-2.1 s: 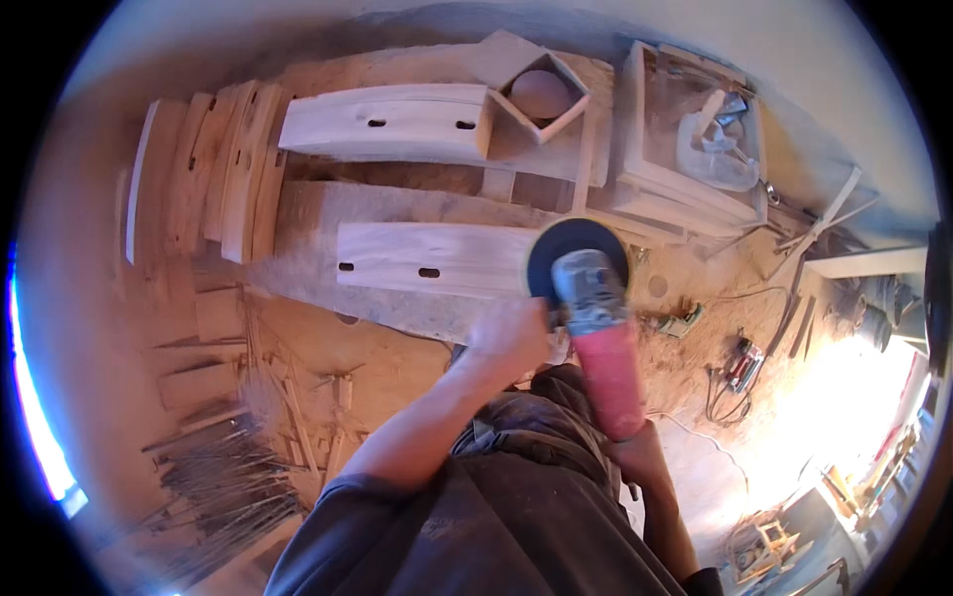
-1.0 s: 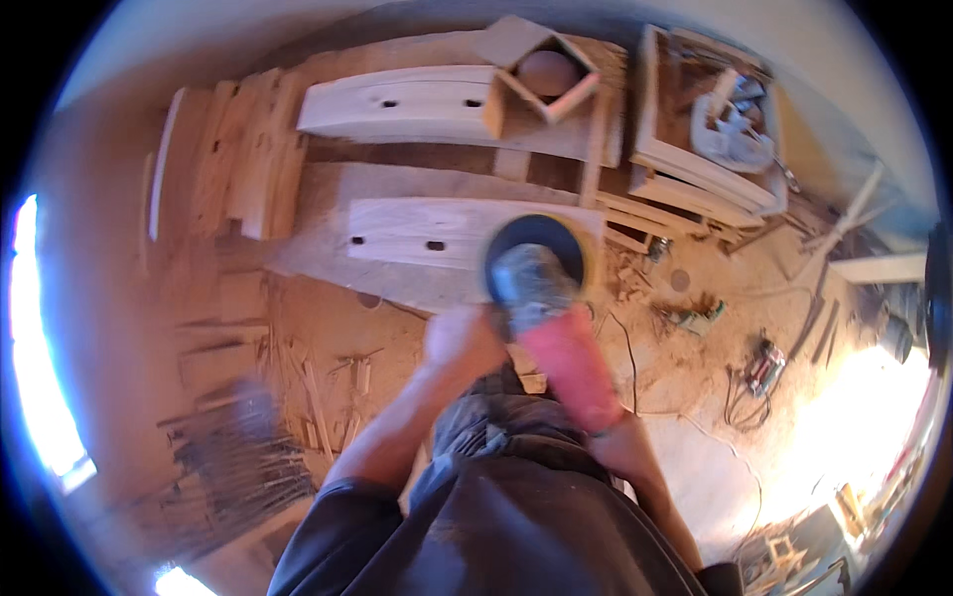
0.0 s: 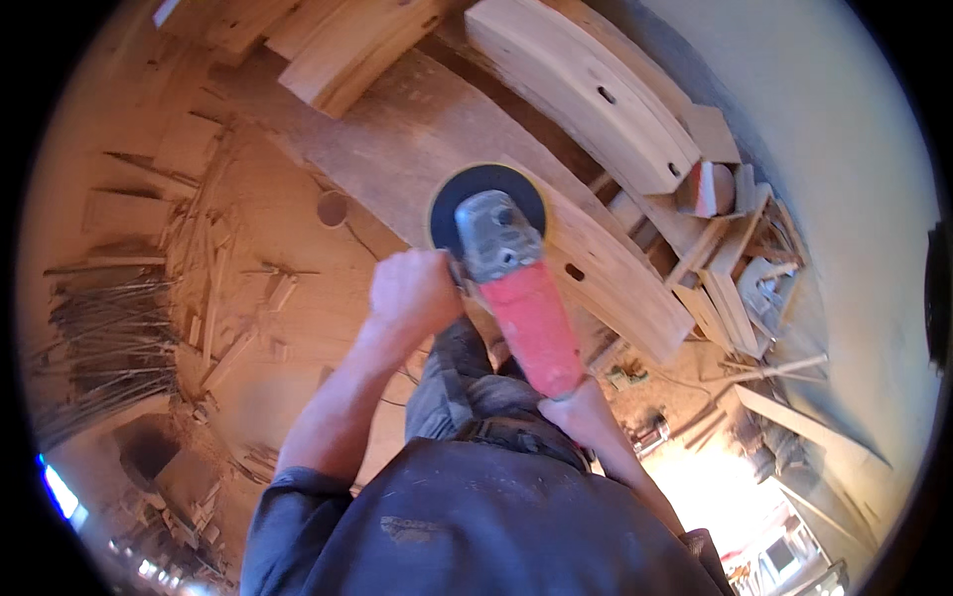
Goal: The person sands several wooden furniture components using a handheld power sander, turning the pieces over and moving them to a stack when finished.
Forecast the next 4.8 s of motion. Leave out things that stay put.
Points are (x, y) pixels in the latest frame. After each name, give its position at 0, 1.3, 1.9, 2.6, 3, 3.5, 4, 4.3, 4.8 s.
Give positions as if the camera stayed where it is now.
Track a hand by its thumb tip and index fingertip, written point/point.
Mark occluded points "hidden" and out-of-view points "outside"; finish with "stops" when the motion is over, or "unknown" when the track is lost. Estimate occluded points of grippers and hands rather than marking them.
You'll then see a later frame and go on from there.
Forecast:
red power sander: (517, 286) (612, 301) (573, 280) (659, 399) (619, 376) (445, 368) (410, 380) (409, 371) (419, 353)
curved slotted wooden piece with knot: (584, 265) (584, 265) (584, 265) (584, 265) (584, 265) (584, 265) (600, 241) (607, 244) (601, 226)
left hand: (449, 286)/(439, 279) (551, 289)/(546, 286) (498, 255)/(495, 249) (633, 376)/(631, 368) (585, 363)/(577, 350) (380, 406)/(378, 395) (368, 436)/(360, 433) (360, 426)/(354, 423) (361, 400)/(356, 396)
right hand: (547, 404)/(550, 390) (598, 416)/(606, 418) (558, 398)/(569, 392) (605, 475)/(607, 482) (600, 460)/(596, 461) (549, 415)/(549, 367) (633, 308)/(650, 242) (650, 301)/(642, 246) (596, 237)/(603, 215)

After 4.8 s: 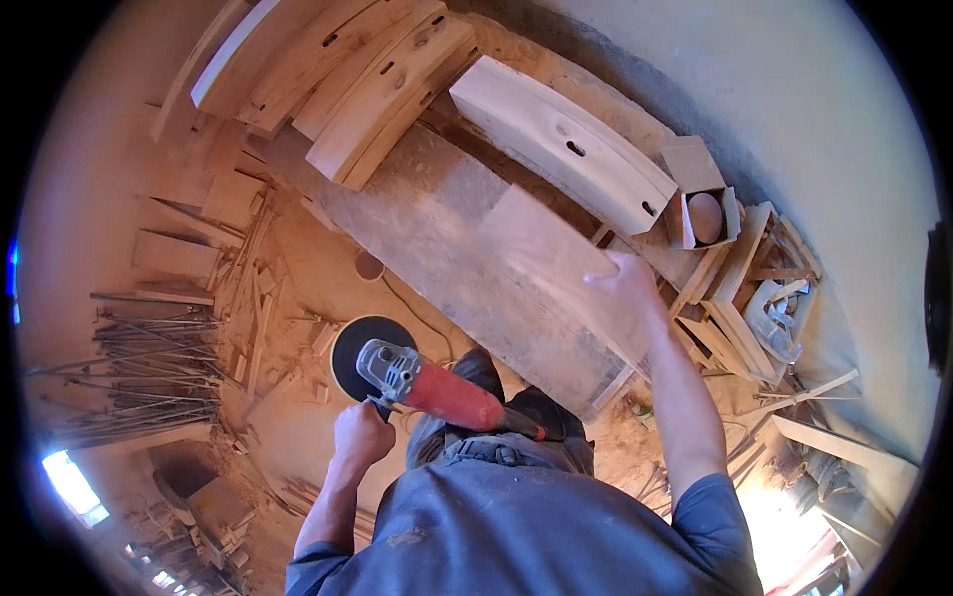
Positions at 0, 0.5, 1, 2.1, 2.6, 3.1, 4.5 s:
red power sander: (432, 389) (461, 373) (596, 364) (630, 384) (674, 406) (567, 302) (676, 391)
curved slotted wooden piece with knot: (575, 271) (564, 296) stops
left hand: (380, 425)/(376, 422) (402, 398)/(400, 390) (526, 368)/(521, 359) (582, 366)/(578, 358) (634, 385)/(634, 381) (500, 299)/(499, 293) (635, 364)/(634, 358)
right hand: (588, 281)/(598, 260) (512, 412)/(508, 382) (594, 442)/(618, 415) (607, 467)/(629, 446) (637, 482)/(653, 466) (574, 401)/(592, 373) (631, 471)/(645, 459)

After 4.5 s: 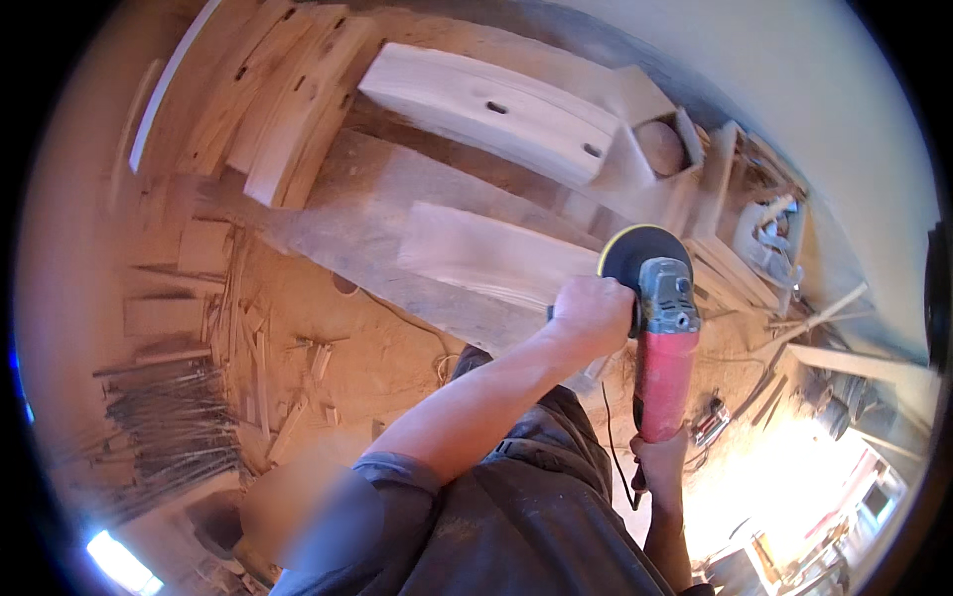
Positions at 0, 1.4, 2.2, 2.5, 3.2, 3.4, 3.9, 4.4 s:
red power sander: (667, 344) (594, 401) (650, 421) (573, 371) (661, 362) (636, 340) (493, 268) (520, 302)
left hand: (611, 324)/(610, 317) (556, 399)/(545, 381) (603, 410)/(596, 396) (529, 371)/(517, 360) (614, 346)/(609, 338) (577, 331)/(573, 325) (424, 289)/(422, 282) (446, 313)/(446, 310)
right hand: (638, 438)/(651, 423) (611, 477)/(626, 452) (629, 490)/(644, 471) (600, 457)/(615, 430) (633, 457)/(639, 436) (623, 441)/(630, 417) (541, 383)/(547, 357) (561, 410)/(567, 406)

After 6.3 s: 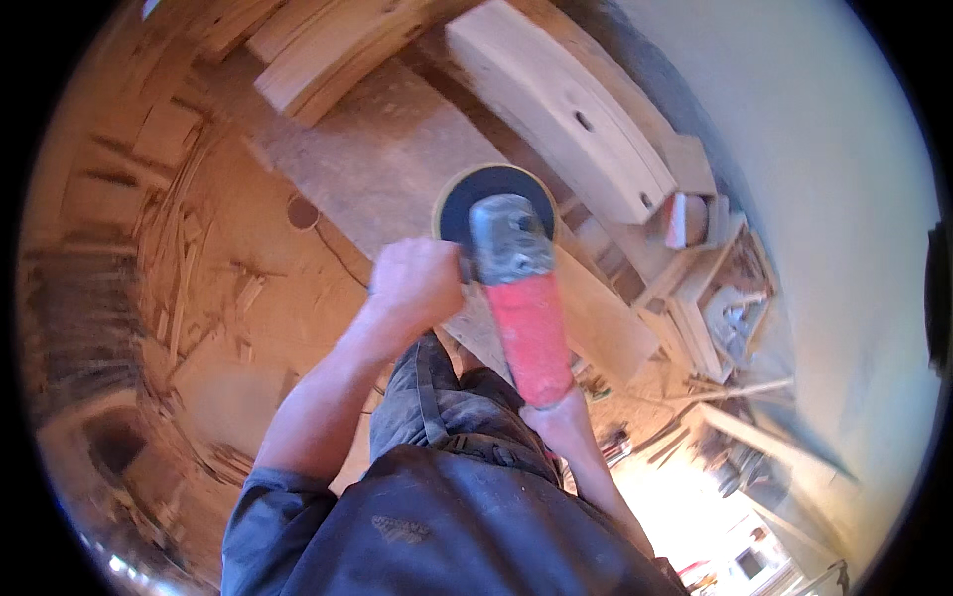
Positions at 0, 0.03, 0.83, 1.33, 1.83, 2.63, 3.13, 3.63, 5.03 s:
red power sander: (520, 292) (514, 289) (637, 428) (564, 366) (319, 312) (330, 392) (345, 403) (360, 353) (551, 379)
curved slotted wooden piece with knot: (578, 301) (578, 301) (578, 301) (578, 301) (578, 301) (571, 268) (559, 288) (566, 296) (566, 296)
left hand: (453, 285)/(449, 279) (444, 281)/(440, 275) (616, 401)/(613, 397) (507, 337)/(503, 333) (255, 332)/(255, 325) (301, 451)/(301, 455) (316, 467)/(314, 466) (302, 402)/(299, 391) (505, 357)/(502, 343)
right hand: (526, 407)/(540, 384) (523, 403)/(539, 372) (579, 492)/(582, 491) (529, 458)/(537, 450) (389, 398)/(406, 342) (601, 304)/(604, 229) (576, 288)/(548, 237) (450, 415)/(438, 376) (518, 460)/(521, 458)

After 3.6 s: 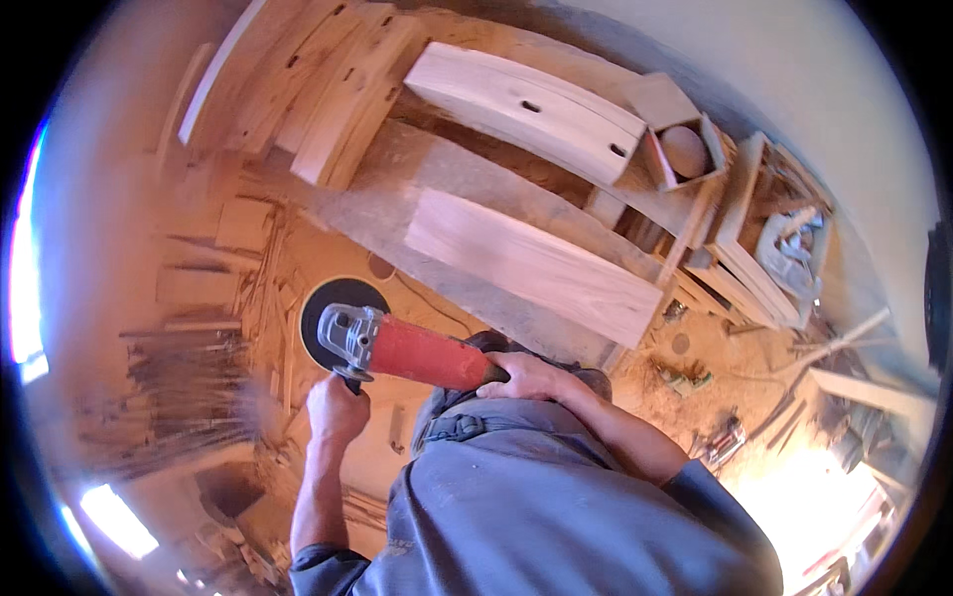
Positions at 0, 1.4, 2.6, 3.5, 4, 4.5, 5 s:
red power sander: (399, 347) (580, 349) (496, 251) (541, 289) (661, 386) (520, 307) (357, 312)
left hand: (356, 391)/(356, 384) (521, 331)/(518, 319) (430, 265)/(431, 264) (474, 278)/(471, 275) (618, 351)/(617, 355) (455, 295)/(456, 292) (317, 335)/(319, 333)
right hand: (485, 394)/(475, 362) (564, 438)/(572, 439) (531, 366)/(544, 358) (538, 398)/(550, 395) (607, 469)/(618, 464) (517, 411)/(534, 410) (426, 373)/(442, 333)

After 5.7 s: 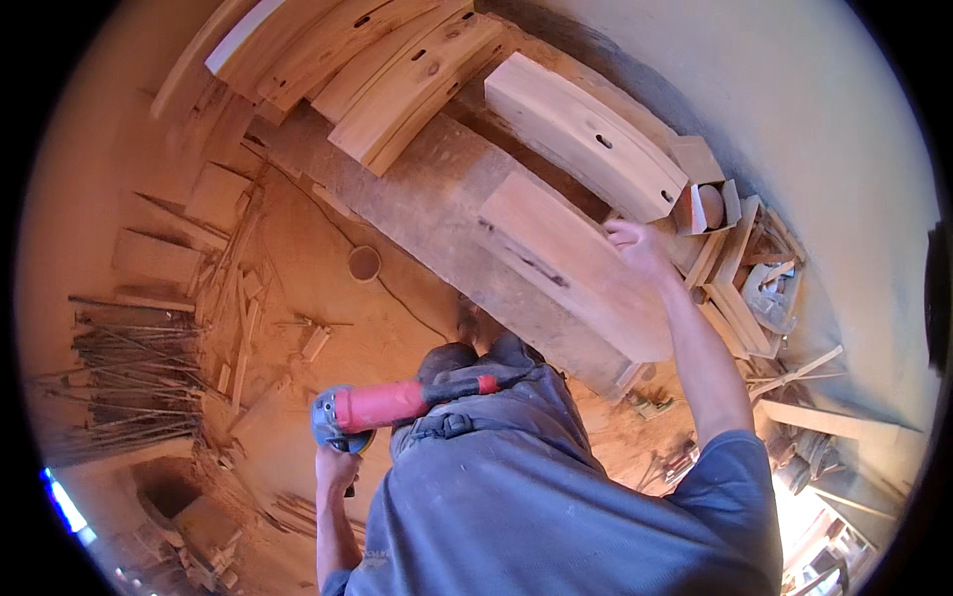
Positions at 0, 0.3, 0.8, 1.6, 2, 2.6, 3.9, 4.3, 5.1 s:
red power sander: (377, 405) (385, 412) (386, 399) (405, 392) (409, 395) (395, 397) (393, 357) (409, 364) (431, 347)
curved slotted wooden piece with knot: (581, 264) (561, 267) (595, 239) (589, 241) (588, 223) (594, 111) (562, 147) (568, 133) (577, 136)
left hand: (355, 456)/(353, 460) (373, 466)/(372, 468) (366, 451)/(365, 453) (379, 446)/(381, 451) (381, 450)/(380, 453) (375, 437)/(375, 443) (369, 389)/(371, 389) (377, 411)/(368, 417) (391, 387)/(384, 389)
right hand: (608, 267)/(607, 226) (567, 316)/(584, 257) (621, 271)/(631, 223) (607, 291)/(628, 225) (623, 279)/(640, 204) (571, 181)/(576, 129) (565, 162)/(558, 158) (535, 115)/(523, 112) (639, 196)/(618, 190)

